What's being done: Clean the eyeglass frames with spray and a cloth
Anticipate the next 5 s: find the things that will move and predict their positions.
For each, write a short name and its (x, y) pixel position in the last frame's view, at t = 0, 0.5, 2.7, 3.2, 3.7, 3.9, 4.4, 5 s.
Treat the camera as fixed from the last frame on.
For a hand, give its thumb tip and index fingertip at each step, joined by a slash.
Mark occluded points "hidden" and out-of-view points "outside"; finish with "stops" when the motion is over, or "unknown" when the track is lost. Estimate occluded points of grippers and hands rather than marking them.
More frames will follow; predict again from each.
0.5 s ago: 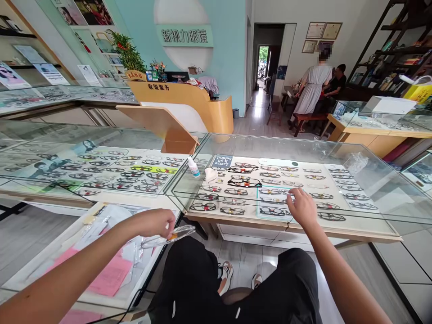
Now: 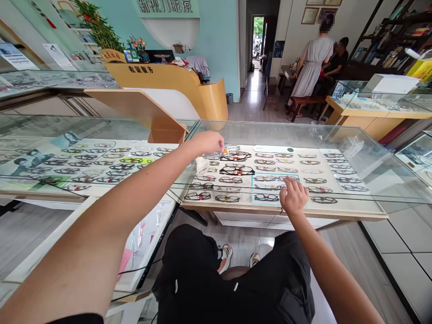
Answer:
clear-rimmed eyeglasses with yellow tag: (221, 152) (234, 148) stops
thin dark eyeglasses: hidden hidden hidden hidden hidden (148, 199) (201, 177) (231, 138)
left hand: (224, 151)/(219, 147) (233, 149)/(232, 147) unknown

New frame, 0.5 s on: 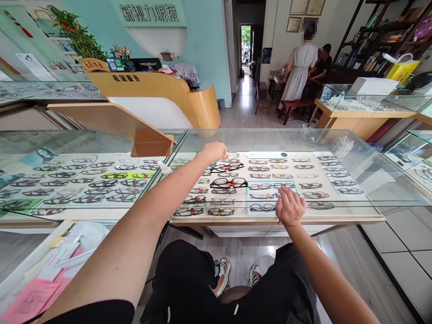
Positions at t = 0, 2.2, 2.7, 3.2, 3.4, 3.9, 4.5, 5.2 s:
thin dark eyeglasses: hidden hidden hidden hidden (133, 221) (190, 196) (222, 148) (223, 152)

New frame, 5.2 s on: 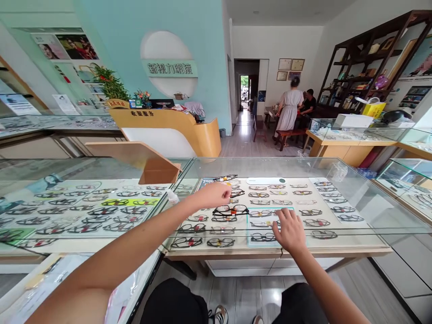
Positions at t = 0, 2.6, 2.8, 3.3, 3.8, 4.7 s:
black eyeglasses with tag: hidden hidden (142, 247) (190, 277) (228, 168) (234, 171)

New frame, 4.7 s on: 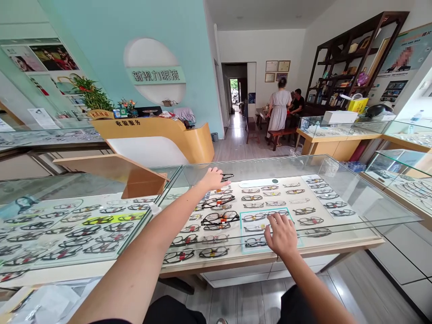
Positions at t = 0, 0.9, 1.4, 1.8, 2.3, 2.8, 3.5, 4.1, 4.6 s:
large black eyeglasses with red tag: (220, 218) (220, 218) (220, 218) (220, 218) (220, 218) (220, 218) (222, 210) stops
left hand: (230, 182)/(224, 181) (217, 180)/(218, 184) (222, 178)/(222, 181) (218, 190)/(218, 189) (222, 188)/(221, 188) (219, 195)/(221, 194) (221, 210)/(221, 209) outside (133, 271)/(126, 272)
right hand: (268, 225)/(267, 219) (268, 224)/(267, 219) (268, 225)/(267, 220) (268, 225)/(267, 220) (268, 225)/(267, 220) (269, 225)/(268, 220) (270, 225)/(269, 221) (273, 225)/(274, 219) (270, 222)/(275, 217)

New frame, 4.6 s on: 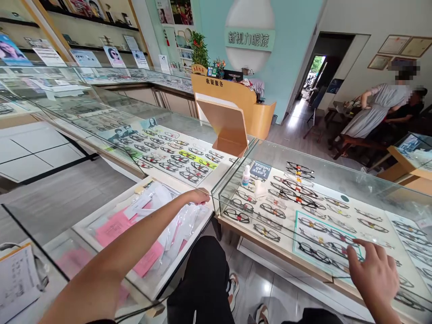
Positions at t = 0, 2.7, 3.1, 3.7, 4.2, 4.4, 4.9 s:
black eyeglasses with tag: hidden hidden (201, 201) (257, 233) (322, 160) (312, 156) (305, 161)
right hand: (351, 244)/(356, 242) (350, 245)/(346, 238) (348, 242)/(348, 232) (347, 240)/(345, 230) (351, 239)/(352, 229) stops

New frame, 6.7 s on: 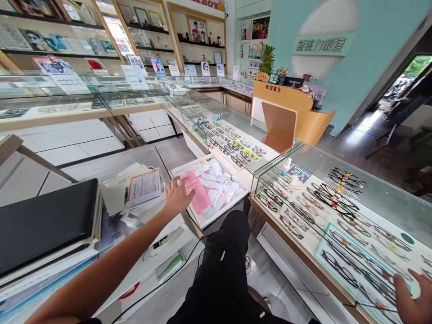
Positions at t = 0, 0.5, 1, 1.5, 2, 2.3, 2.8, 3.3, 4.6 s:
display drawer with pink papers and plastic bags: (208, 187) (210, 186) (218, 181) (225, 178) (228, 175) (229, 172) (230, 169) (230, 167) (228, 165)
left hand: (193, 189)/(187, 179) (201, 185)/(193, 176) (216, 177)/(209, 168) (229, 165)/(218, 158) (234, 159)/(218, 154) (237, 156)/(221, 152) (241, 154)/(226, 149) (242, 158)/(229, 149) (255, 164)/(248, 157)

